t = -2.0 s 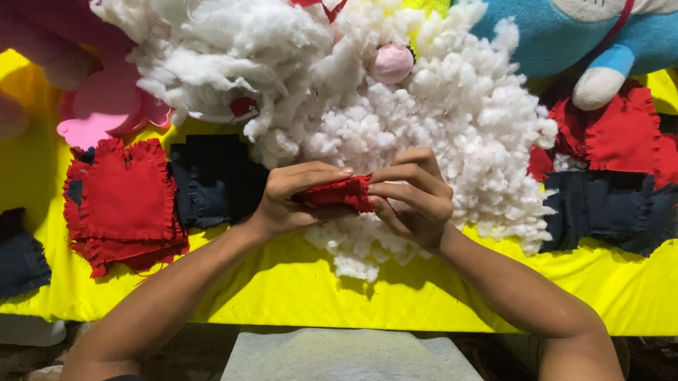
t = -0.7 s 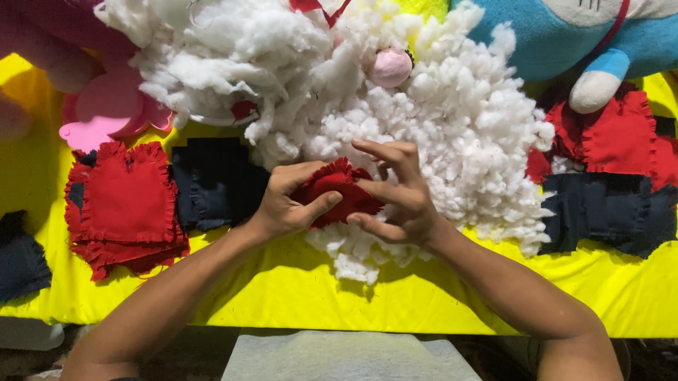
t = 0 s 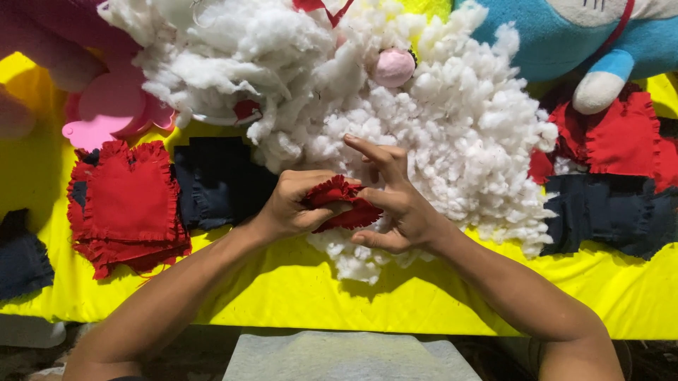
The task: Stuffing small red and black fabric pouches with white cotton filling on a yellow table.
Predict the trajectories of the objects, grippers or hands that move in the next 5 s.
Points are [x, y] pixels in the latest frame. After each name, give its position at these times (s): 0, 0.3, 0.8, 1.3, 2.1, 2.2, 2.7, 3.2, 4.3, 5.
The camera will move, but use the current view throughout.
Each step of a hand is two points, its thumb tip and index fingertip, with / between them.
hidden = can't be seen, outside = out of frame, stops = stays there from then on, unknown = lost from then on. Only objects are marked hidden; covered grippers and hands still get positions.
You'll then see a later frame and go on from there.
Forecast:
red fabric pouch: [343, 202] [344, 199] [347, 201] [342, 190] [338, 190] [339, 191] [339, 192] [342, 194] [336, 191] [342, 196]
left hand: [352, 200]/[350, 198] [343, 184]/[336, 205] [342, 196]/[352, 188] [356, 207]/[350, 184] [352, 207]/[348, 178] [351, 209]/[348, 179] [358, 209]/[355, 177] [342, 192]/[347, 180] [335, 182]/[341, 180] [340, 183]/[352, 189]
right hand: [345, 240]/[348, 207] [398, 184]/[377, 157] [357, 183]/[355, 175] [381, 181]/[388, 181] [369, 178]/[367, 180] [373, 178]/[370, 185] [363, 188]/[365, 185] [350, 214]/[358, 196] [350, 205]/[349, 193] [353, 213]/[339, 195]

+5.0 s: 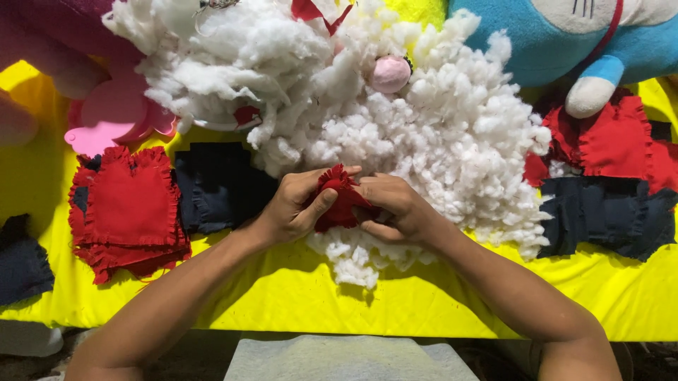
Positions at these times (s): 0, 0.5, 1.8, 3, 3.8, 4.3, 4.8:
red fabric pouch: [340, 199] [342, 206] [357, 194] [336, 186] [356, 216] [351, 205] [347, 207]
left hand: [338, 185]/[350, 191] [344, 193]/[348, 202] [340, 196]/[342, 166] [317, 182]/[322, 180] [347, 216]/[345, 210] [342, 204]/[341, 198] [347, 215]/[341, 200]
right hand: [352, 216]/[337, 198] [352, 217]/[346, 210] [361, 189]/[364, 185] [403, 142]/[404, 131] [358, 197]/[354, 190] [393, 164]/[396, 167] [363, 192]/[369, 167]

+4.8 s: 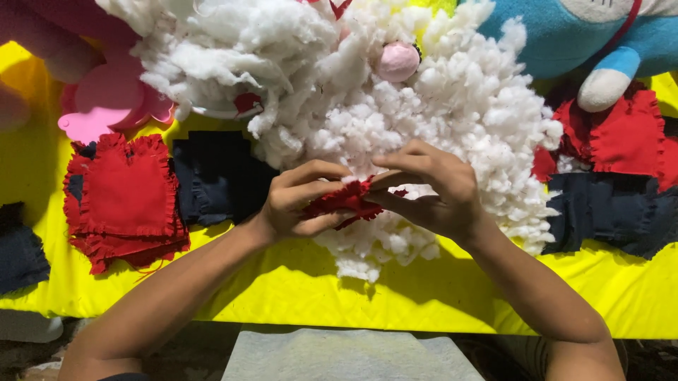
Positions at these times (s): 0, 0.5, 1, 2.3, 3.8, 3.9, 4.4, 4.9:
red fabric pouch: [351, 201] [352, 196] [351, 197] [347, 192] [353, 209] [355, 210] [363, 213] [348, 200]
left hand: [351, 209]/[345, 193] [350, 202]/[345, 187] [349, 199]/[344, 184] [344, 196]/[340, 177] [355, 211]/[360, 193] [356, 213]/[361, 195] [356, 218]/[362, 201] [348, 205]/[357, 186]
right hand: [368, 185]/[375, 159] [375, 176]/[374, 170] [370, 185]/[372, 189] [376, 184]/[372, 190] [363, 194]/[356, 202] [363, 197]/[355, 198] [370, 194]/[351, 190] [377, 191]/[379, 177]

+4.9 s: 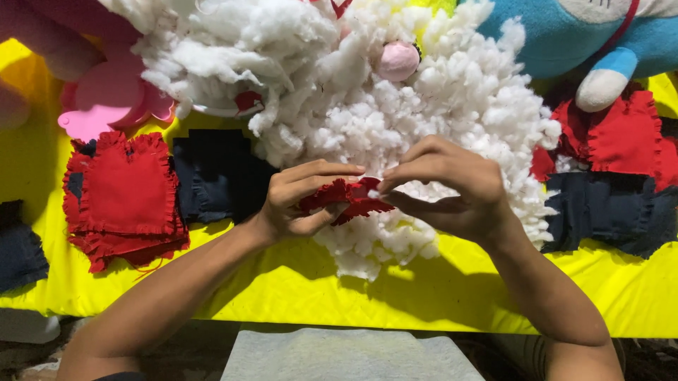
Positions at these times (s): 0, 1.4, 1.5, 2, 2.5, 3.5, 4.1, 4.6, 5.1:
red fabric pouch: [347, 198] [351, 166] [361, 177] [359, 207] [362, 211] [490, 186] [663, 188] [661, 163] [659, 146]
left hand: [348, 203]/[356, 184] [344, 191]/[330, 155] [349, 203]/[343, 164] [353, 186]/[342, 198] [348, 190]/[345, 191] [451, 169]/[479, 133] [587, 169]/[644, 146] [562, 187]/[633, 155] [542, 186]/[568, 155]
right hand: [377, 189]/[379, 175] [373, 183]/[426, 90] [369, 193]/[386, 122] [360, 187]/[361, 182] [361, 187]/[368, 188] [459, 176]/[460, 153] [605, 168]/[608, 165] unknown

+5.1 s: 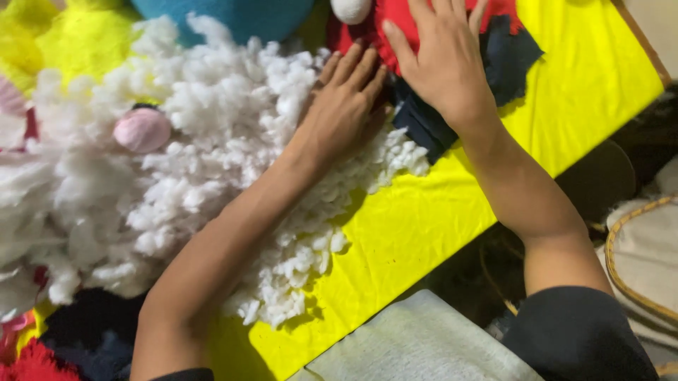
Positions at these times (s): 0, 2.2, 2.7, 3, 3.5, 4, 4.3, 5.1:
black fabric pouch: [93, 330] [130, 346] [108, 338] [141, 202] [154, 174] [172, 200] [177, 218] [170, 217]
right hand: [389, 22]/outside [146, 351]/[134, 349] [159, 310]/[147, 321] [127, 203]/[120, 197] [176, 218]/[167, 215] [200, 219]/[202, 210] [184, 241]/[186, 243] [184, 249]/[173, 258]

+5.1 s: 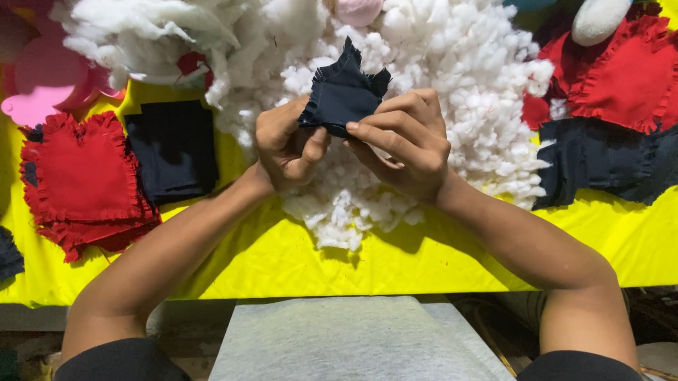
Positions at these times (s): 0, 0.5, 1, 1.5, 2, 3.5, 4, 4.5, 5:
black fabric pouch: [344, 95] [345, 94] [354, 87] [361, 87] [359, 82] stops
left hand: [320, 127]/[329, 133] [331, 140]/[334, 125] [342, 123]/[343, 123] [342, 124]/[349, 120] [351, 119]/[342, 137] [353, 123]/[348, 123] [352, 128]/[351, 125] [354, 129]/[350, 131] [357, 151]/[351, 134]
right hand: [349, 130]/[344, 130] [348, 136]/[342, 128] [361, 128]/[350, 117] [361, 126]/[347, 116] [345, 131]/[361, 108] [362, 123]/[359, 121] [363, 122]/[358, 127] [374, 118]/[367, 125] [362, 144]/[373, 112]

